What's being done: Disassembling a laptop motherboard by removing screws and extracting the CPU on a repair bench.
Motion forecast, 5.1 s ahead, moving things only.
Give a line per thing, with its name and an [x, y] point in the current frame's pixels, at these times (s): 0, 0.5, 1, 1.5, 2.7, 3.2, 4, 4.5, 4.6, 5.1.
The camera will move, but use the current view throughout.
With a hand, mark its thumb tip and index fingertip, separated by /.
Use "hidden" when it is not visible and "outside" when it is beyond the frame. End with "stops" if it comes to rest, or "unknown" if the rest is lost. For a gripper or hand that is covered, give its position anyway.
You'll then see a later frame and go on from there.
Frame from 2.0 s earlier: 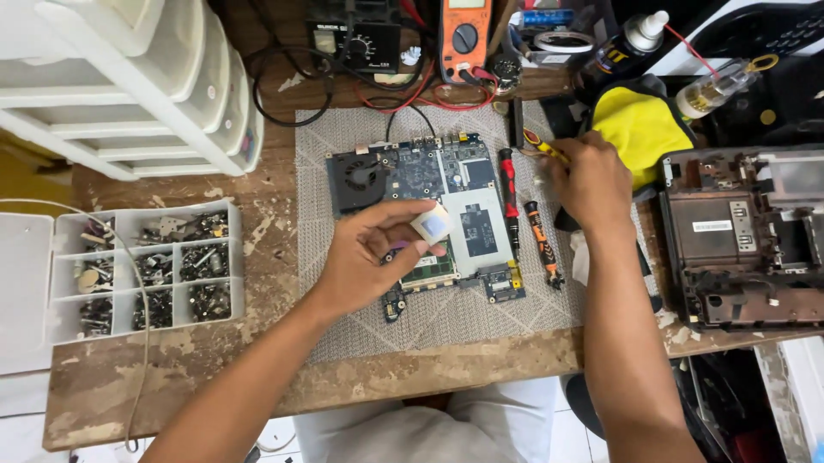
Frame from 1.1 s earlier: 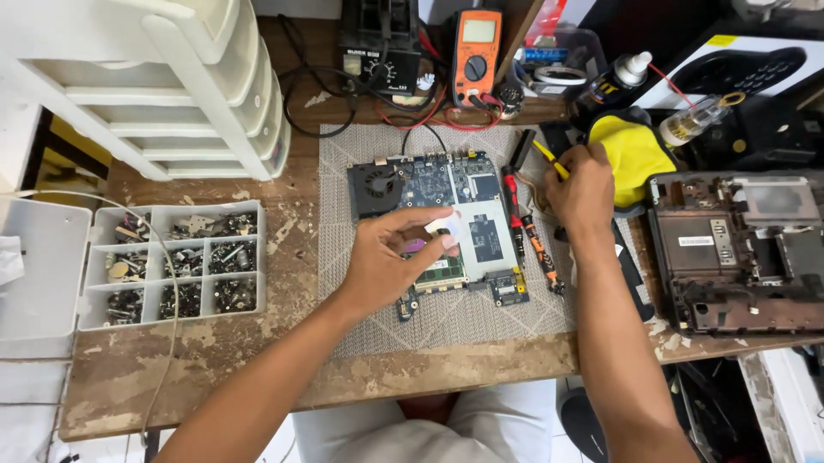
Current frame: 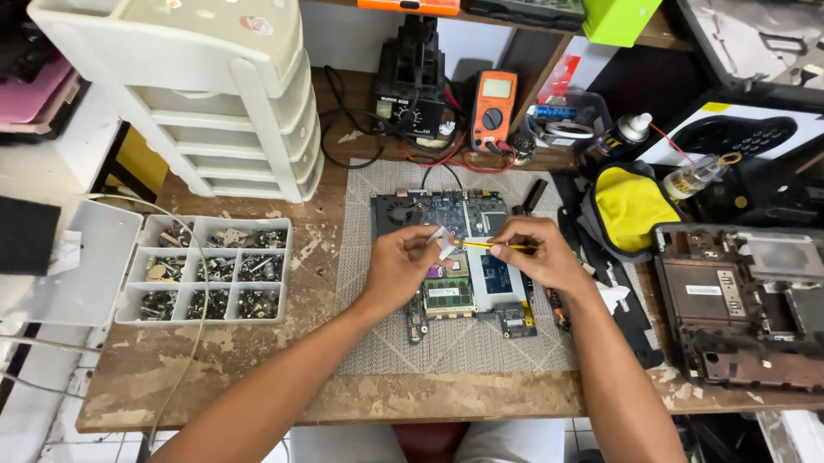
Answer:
square CPU chip: [443, 242] [441, 234] [434, 231] [454, 255] [447, 248] [441, 246] hidden hidden hidden hidden
thin yellow brush: [496, 244] [491, 239] [487, 238] [493, 232] [480, 250] [584, 256] hidden hidden hidden [545, 270]
red and black screwdriver: [531, 236] [531, 236] [531, 236] [531, 236] [531, 236] [531, 236] [531, 236] [522, 238] [519, 241] [511, 260]
left hand: [445, 246]/[444, 230] [448, 254]/[448, 223] [443, 250]/[443, 221] [455, 272]/[460, 245] [452, 251]/[448, 234] [452, 251]/[454, 236] [473, 276]/[481, 269] [472, 290]/[484, 286] [475, 295]/[485, 287] [469, 286]/[482, 275]
right hand: [491, 248]/[491, 250] [487, 243]/[494, 247] [482, 239]/[490, 239] [487, 231]/[491, 234] [475, 251]/[485, 257] [576, 226]/[579, 224] [538, 272]/[545, 266] [516, 263]/[533, 264] [509, 264]/[525, 265] [601, 255]/[624, 205]

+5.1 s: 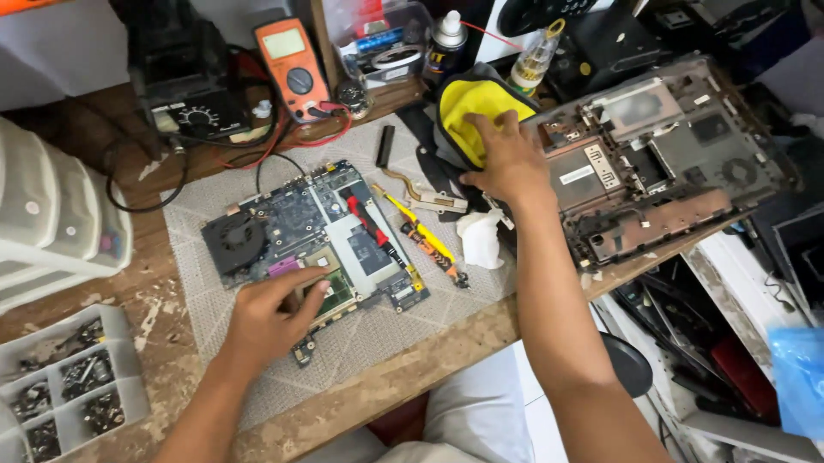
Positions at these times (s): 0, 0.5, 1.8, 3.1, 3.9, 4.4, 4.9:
yellow and grey cloth: [479, 113] [520, 77] [490, 94] [481, 105] stops
long black plastic strip: [481, 202] [481, 202] [476, 166] [464, 183] [473, 188] stops
left hand: [324, 287]/[330, 271] [321, 286]/[323, 267] [321, 275]/[327, 259] [318, 281]/[320, 263] [315, 273]/[318, 263] [313, 278]/[317, 266] [312, 280]/[314, 261]
right hand: [468, 182]/[471, 120] [543, 93]/[558, 86] [457, 175]/[461, 126] [449, 181]/[450, 138] [557, 88]/[561, 90] [552, 78]/[546, 83] [548, 77]/[544, 82]

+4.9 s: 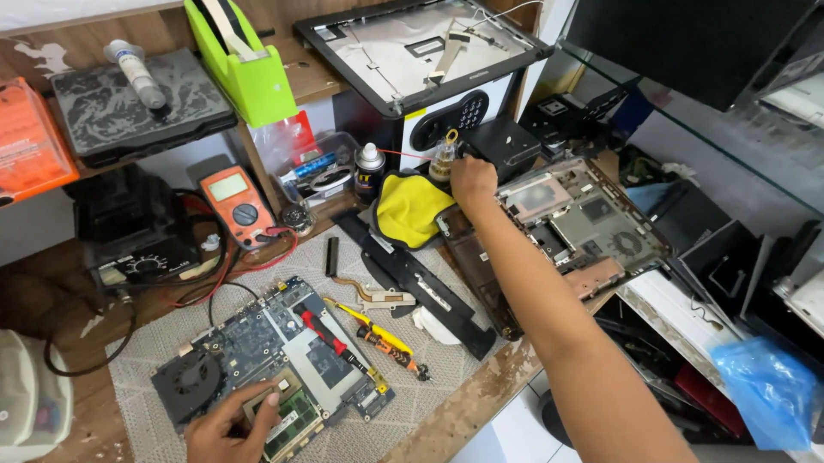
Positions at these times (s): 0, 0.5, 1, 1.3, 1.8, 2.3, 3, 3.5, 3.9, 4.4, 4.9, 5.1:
square CPU chip: hidden hidden [284, 385] [283, 384] [285, 385] [264, 388] [228, 393] [241, 389] [240, 391] [243, 393] stops
small black scraper blade: hidden hidden hidden hidden hidden [271, 339] [242, 370] [252, 361] [254, 367] [244, 367] [243, 378] [247, 371]
left hand: [276, 404]/[277, 383] [277, 402]/[277, 384] [277, 404]/[277, 385] [277, 403]/[279, 382] [282, 403]/[288, 382] [249, 392]/[254, 370] [239, 394]/[228, 356] [241, 392]/[231, 350] [241, 397]/[234, 353] [240, 400]/[232, 353] [243, 404]/[237, 354] [245, 406]/[237, 355]
right hand: [464, 175]/[462, 178] [460, 173]/[463, 179] [461, 174]/[461, 179] [462, 173]/[459, 178] [436, 185]/[429, 181] [274, 321]/[263, 319] [238, 383]/[220, 360] [245, 370]/[237, 366] [248, 377]/[238, 377] [239, 378]/[228, 378] [236, 394]/[225, 392] [239, 388]/[231, 385]

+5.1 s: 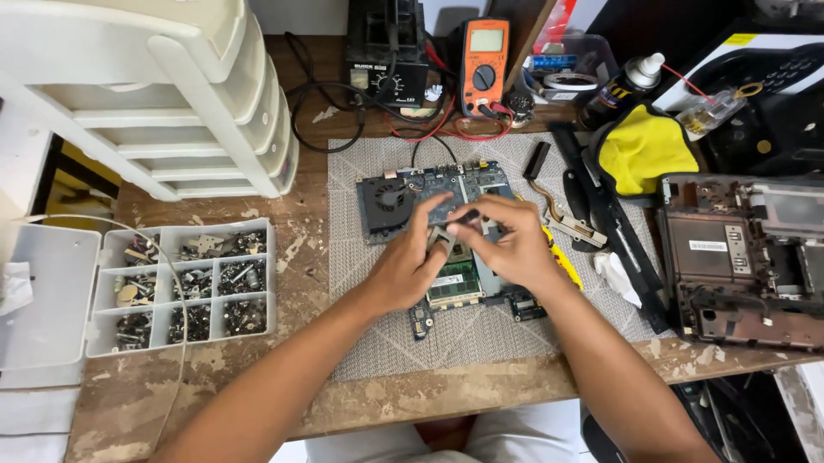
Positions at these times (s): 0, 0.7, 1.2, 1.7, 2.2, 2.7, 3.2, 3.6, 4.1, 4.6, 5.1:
small black scraper blade: [466, 217] [487, 205] [479, 225] [472, 213] [490, 200] [486, 225] [470, 226] [464, 225] [474, 216] [474, 211] [482, 212]
left hand: [438, 248]/[447, 201] [441, 230]/[444, 216] [439, 230]/[453, 205] [444, 238]/[454, 208] [445, 234]/[448, 232] [439, 230]/[437, 240] [442, 226]/[448, 221] [441, 232]/[453, 226] [443, 235]/[453, 221] [444, 235]/[445, 212] [444, 241]/[453, 220]
right hand: [449, 229]/[450, 221] [478, 208]/[468, 169] [468, 229]/[457, 224] [468, 215]/[456, 210] [487, 218]/[490, 190] [483, 228]/[465, 200] [467, 234]/[454, 228] [459, 227]/[449, 222] [471, 217]/[461, 211] [469, 209]/[459, 206] [475, 207]/[468, 206]

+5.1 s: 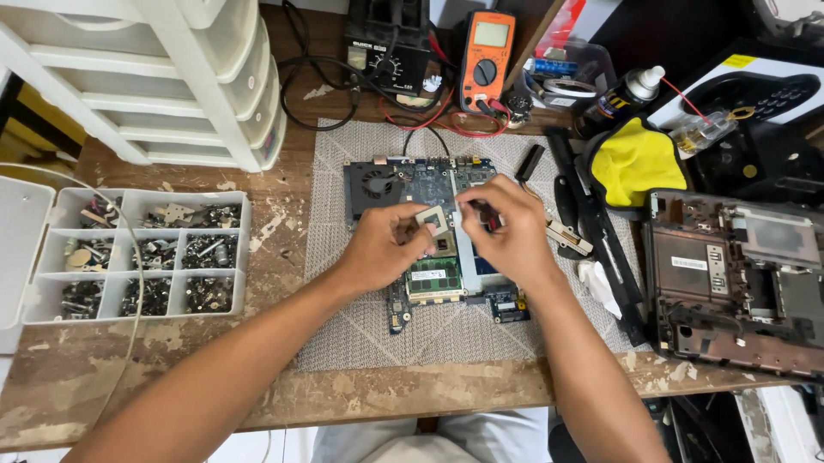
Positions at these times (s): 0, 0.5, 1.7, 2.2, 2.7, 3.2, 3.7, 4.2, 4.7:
small black scraper blade: [471, 207] [452, 219] [469, 213] [463, 211] [472, 200] [469, 206] [465, 213] [462, 218] [459, 221]
left hand: [429, 234]/[440, 214] [428, 231]/[435, 212] [431, 227]/[438, 205] [438, 232]/[440, 200] [439, 234]/[433, 195] [440, 234]/[434, 196] [444, 238]/[431, 197] [444, 237]/[437, 201] [450, 248]/[446, 212]
right hand: [464, 201]/[458, 199] [446, 218]/[434, 216] [454, 208]/[451, 216] [450, 213]/[447, 218] [452, 203]/[452, 203] [449, 211]/[450, 209] [446, 219]/[446, 223] [441, 225]/[444, 225] [435, 227]/[439, 219]

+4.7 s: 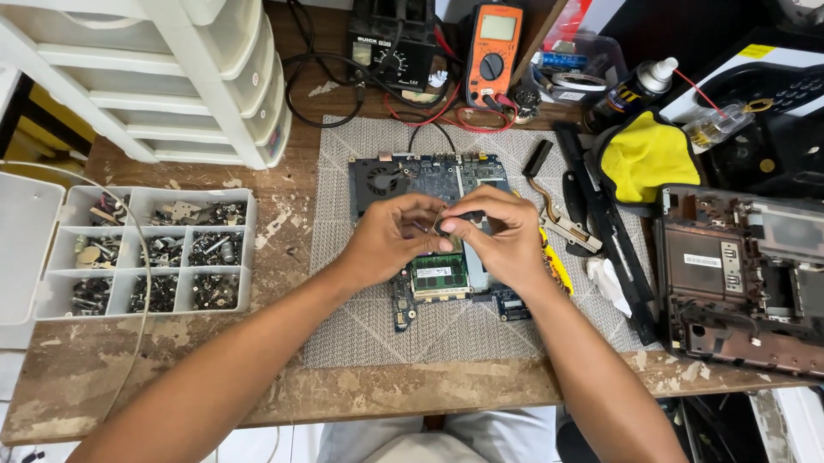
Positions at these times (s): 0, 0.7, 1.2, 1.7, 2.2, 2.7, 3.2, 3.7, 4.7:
left hand: [455, 245]/[451, 209] [455, 247]/[451, 211] [451, 238]/[445, 203] [451, 246]/[447, 208] [446, 232]/[439, 195] [448, 239]/[442, 204] stops
right hand: [440, 224]/[443, 215] [442, 224]/[445, 220] [458, 201]/[459, 206] [450, 207]/[451, 211] [455, 202]/[456, 206] [450, 203]/[450, 205] stops

